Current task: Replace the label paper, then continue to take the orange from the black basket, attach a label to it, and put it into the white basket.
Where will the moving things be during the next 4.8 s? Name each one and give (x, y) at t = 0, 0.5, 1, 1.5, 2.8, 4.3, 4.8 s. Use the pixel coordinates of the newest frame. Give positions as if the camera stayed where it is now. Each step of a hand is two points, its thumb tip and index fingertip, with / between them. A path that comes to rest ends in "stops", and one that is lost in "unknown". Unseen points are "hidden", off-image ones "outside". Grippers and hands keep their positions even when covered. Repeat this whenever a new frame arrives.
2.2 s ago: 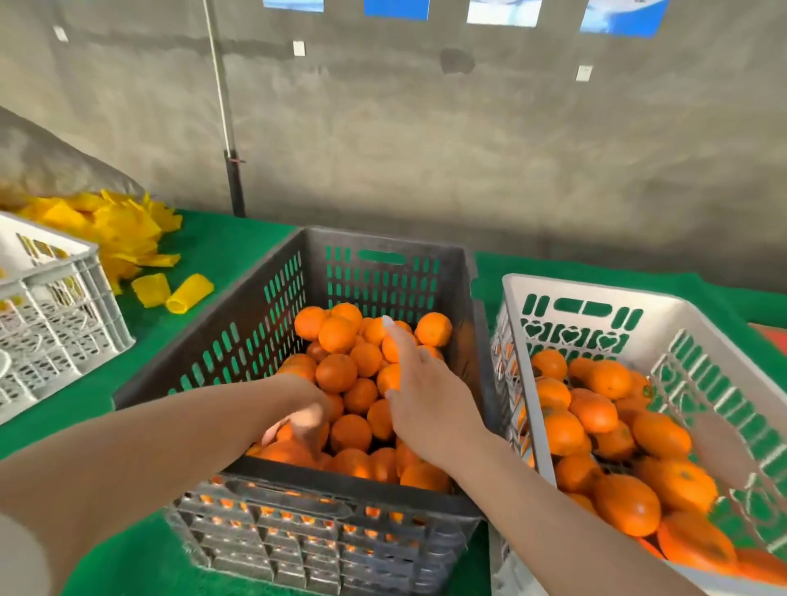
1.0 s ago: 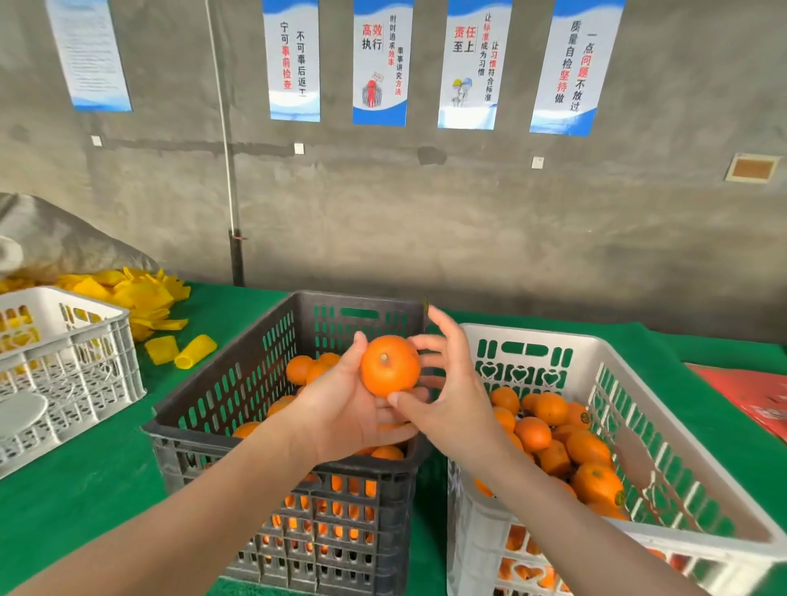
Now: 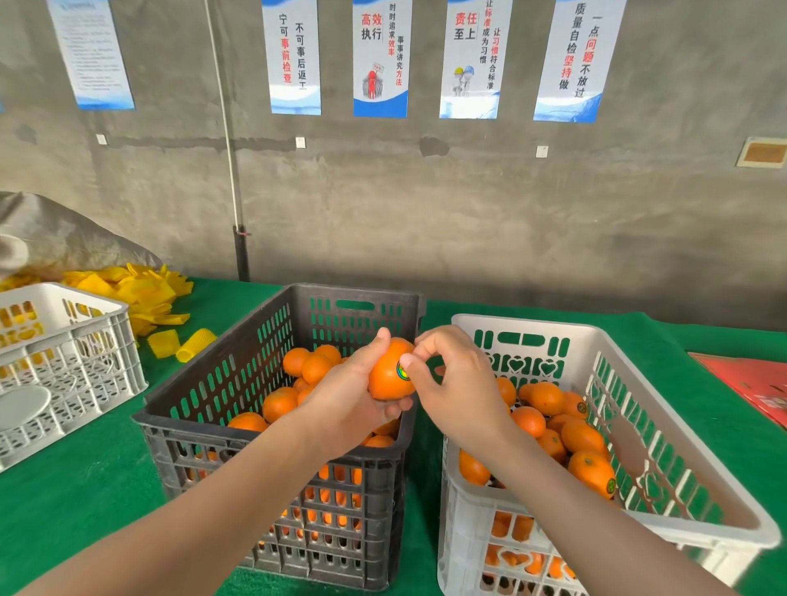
orange: (391, 370) (431, 374) (538, 449) (544, 485) stops
orange: hidden hidden hidden hidden hidden (310, 392) (323, 359)
round holographic sticker: (405, 370) (439, 373) (530, 434) hidden hidden hidden hidden
round holographic sticker: hidden hidden hidden hidden outside (343, 333) (359, 327)
left hand: (392, 332)/(410, 354) (423, 339)/(436, 363) (481, 445)/(493, 433) (453, 467)/(464, 461) outside (324, 375)/(322, 374) (335, 349)/(331, 349)
right hand: (405, 354)/(412, 362) (405, 392)/(428, 341) (539, 463)/(528, 409) outside outside (351, 366)/(346, 324) (359, 365)/(359, 322)

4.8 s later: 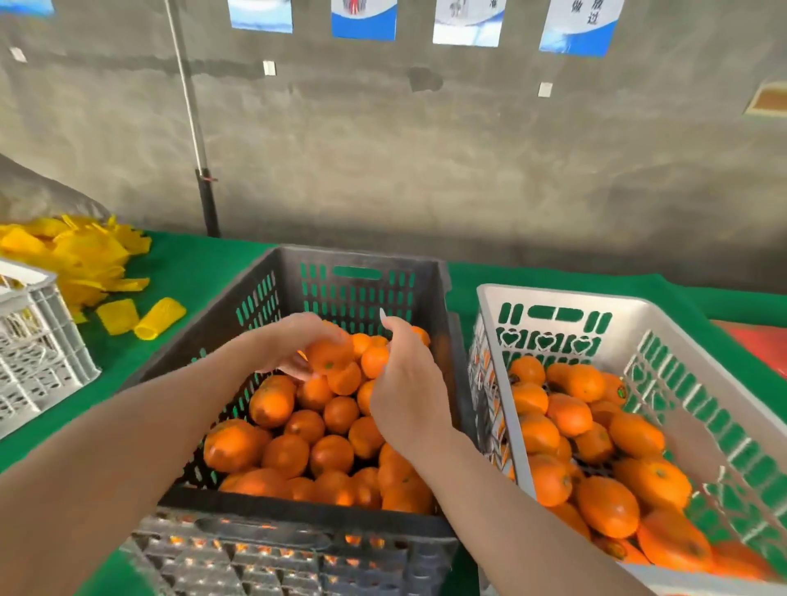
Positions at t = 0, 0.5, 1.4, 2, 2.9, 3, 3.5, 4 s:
orange: (330, 351) (378, 376) (573, 446) (631, 393) (598, 452) stops
round holographic sticker: (384, 316) (468, 286) (669, 497) (667, 389) hidden hidden hidden hidden
left hand: (347, 340)/(339, 337) (341, 310)/(413, 356) (657, 438)/(613, 419) (594, 460)/(592, 443) outside outside outside outside
right hand: (386, 367)/(383, 308) (392, 417)/(460, 292) (659, 477)/(681, 478) (652, 429)/(643, 356) outside outside outside outside

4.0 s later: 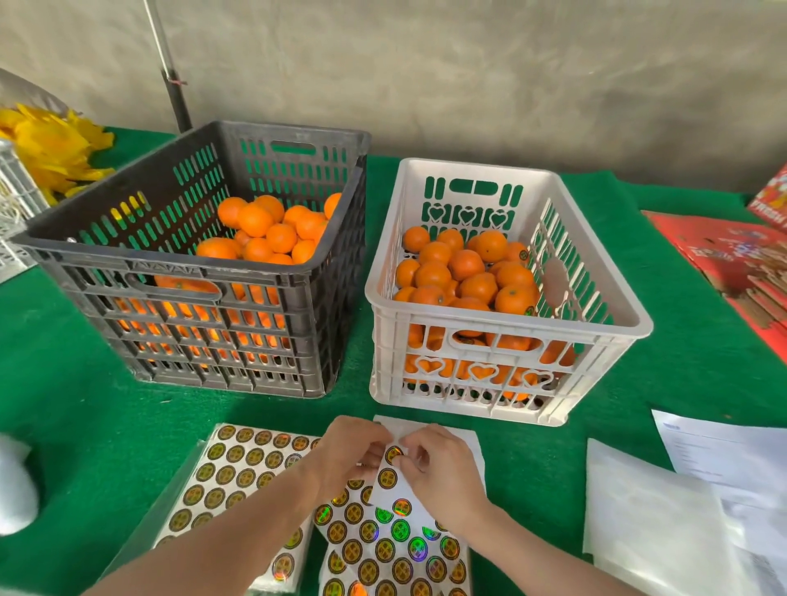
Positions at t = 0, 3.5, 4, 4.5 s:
round holographic sticker: (395, 455) (302, 133) (297, 144) (271, 109)
right hand: (398, 451)/(398, 446) (290, 165)/(301, 127) (293, 181)/(297, 138) (253, 144)/(267, 108)

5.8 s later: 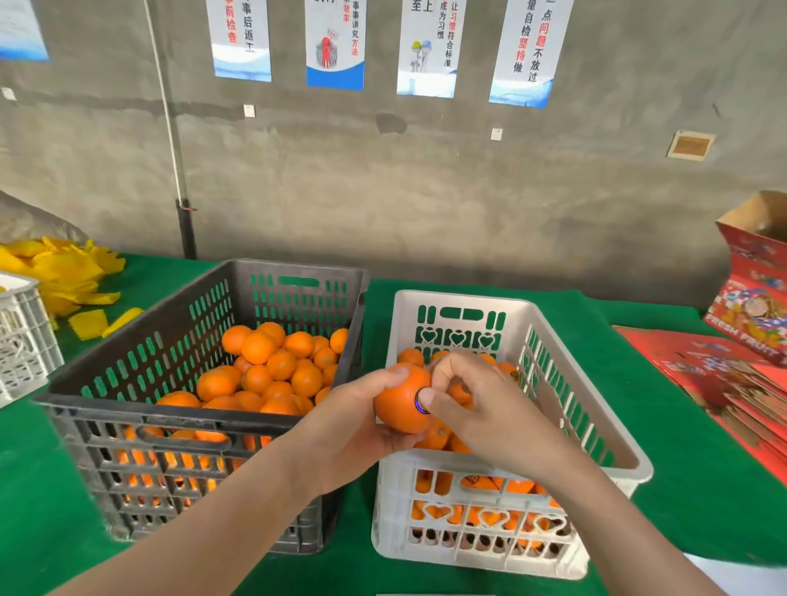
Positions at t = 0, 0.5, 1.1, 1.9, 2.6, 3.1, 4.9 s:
orange: (403, 398) (435, 398) (493, 386) stops
nearly empty white label sheet: hidden (462, 590) outside outside outside outside hidden
round holographic sticker: (423, 402) (449, 405) (492, 377) hidden hidden hidden hidden
round holographic sticker: hidden hidden hidden outside outside outside (307, 304)
left hand: (413, 374)/(428, 374) (436, 379)/(452, 371) (444, 409)/(443, 395) (391, 447)/(391, 423) outside outside (283, 359)/(297, 331)
right hand: (416, 390)/(431, 397) (417, 427)/(443, 358) (496, 394)/(492, 364) outside/(401, 564) (449, 585)/(443, 525) outside (303, 344)/(304, 300)

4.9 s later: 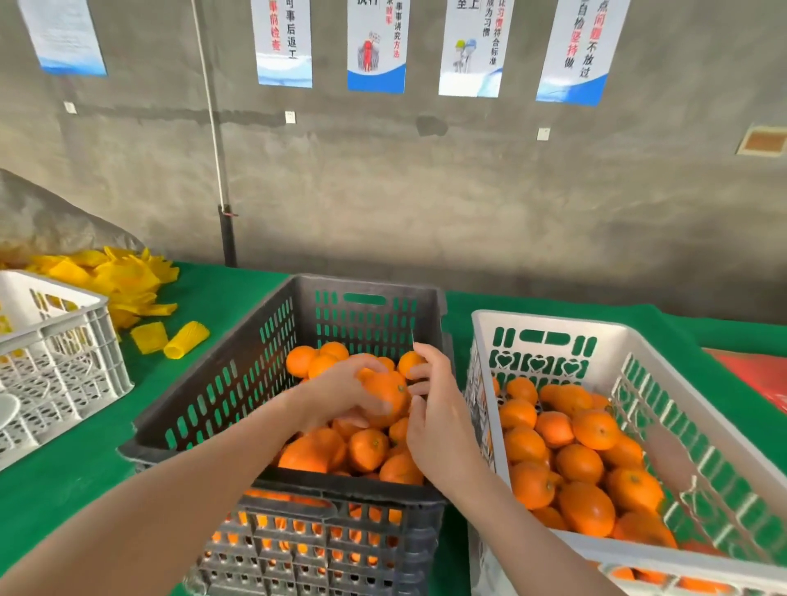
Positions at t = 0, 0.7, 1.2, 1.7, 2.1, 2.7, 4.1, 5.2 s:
orange: (382, 396) (436, 396) (500, 423) (565, 459) (602, 473) (560, 451) stops
round holographic sticker: (414, 343) (475, 417) (556, 448) (620, 471) hidden hidden hidden hidden
round holographic sticker: hidden hidden hidden hidden hidden outside outside (361, 358)
left hand: (385, 405)/(394, 369) (436, 382)/(453, 385) (526, 419)/(521, 401) (573, 440)/(601, 457) (553, 473)/(559, 461) (529, 516)/(543, 494) outside (319, 434)/(296, 422)
right hand: (410, 389)/(412, 337) (476, 413)/(472, 423) (552, 441)/(565, 449) (573, 498)/(595, 433) (610, 489)/(596, 442) outside outside (367, 415)/(360, 346)

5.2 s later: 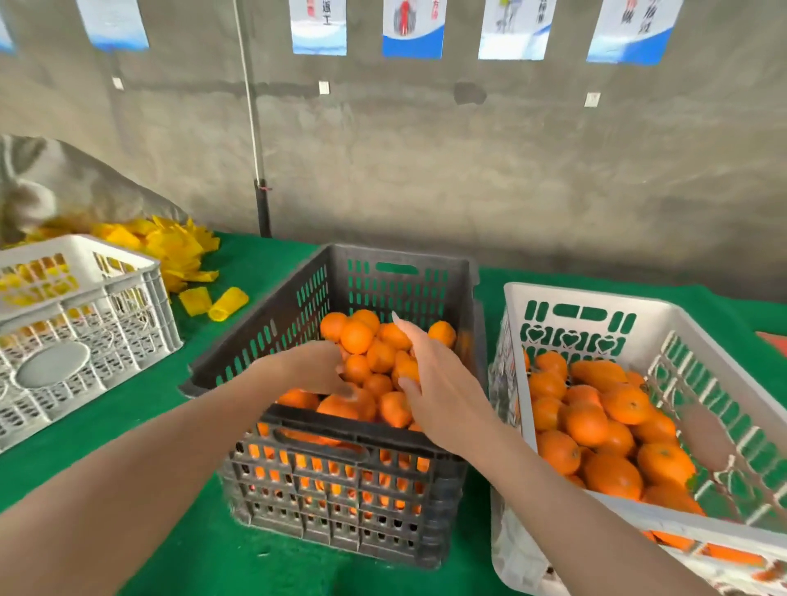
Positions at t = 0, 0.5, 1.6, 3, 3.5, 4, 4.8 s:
orange: (348, 407) (369, 362) (598, 421) (706, 477) (762, 505) stops
round holographic sticker: (395, 317) (423, 319) (606, 421) hidden hidden hidden hidden
left hand: (353, 390)/(331, 379) (370, 380)/(377, 345) (585, 402)/(564, 370) (576, 445)/(588, 430) (575, 460)/(588, 438) (539, 584)/(550, 565) outside
right hand: (399, 371)/(394, 305) (421, 357)/(420, 308) (604, 400)/(608, 417) (696, 474)/(685, 428) (634, 542)/(652, 568) outside outside

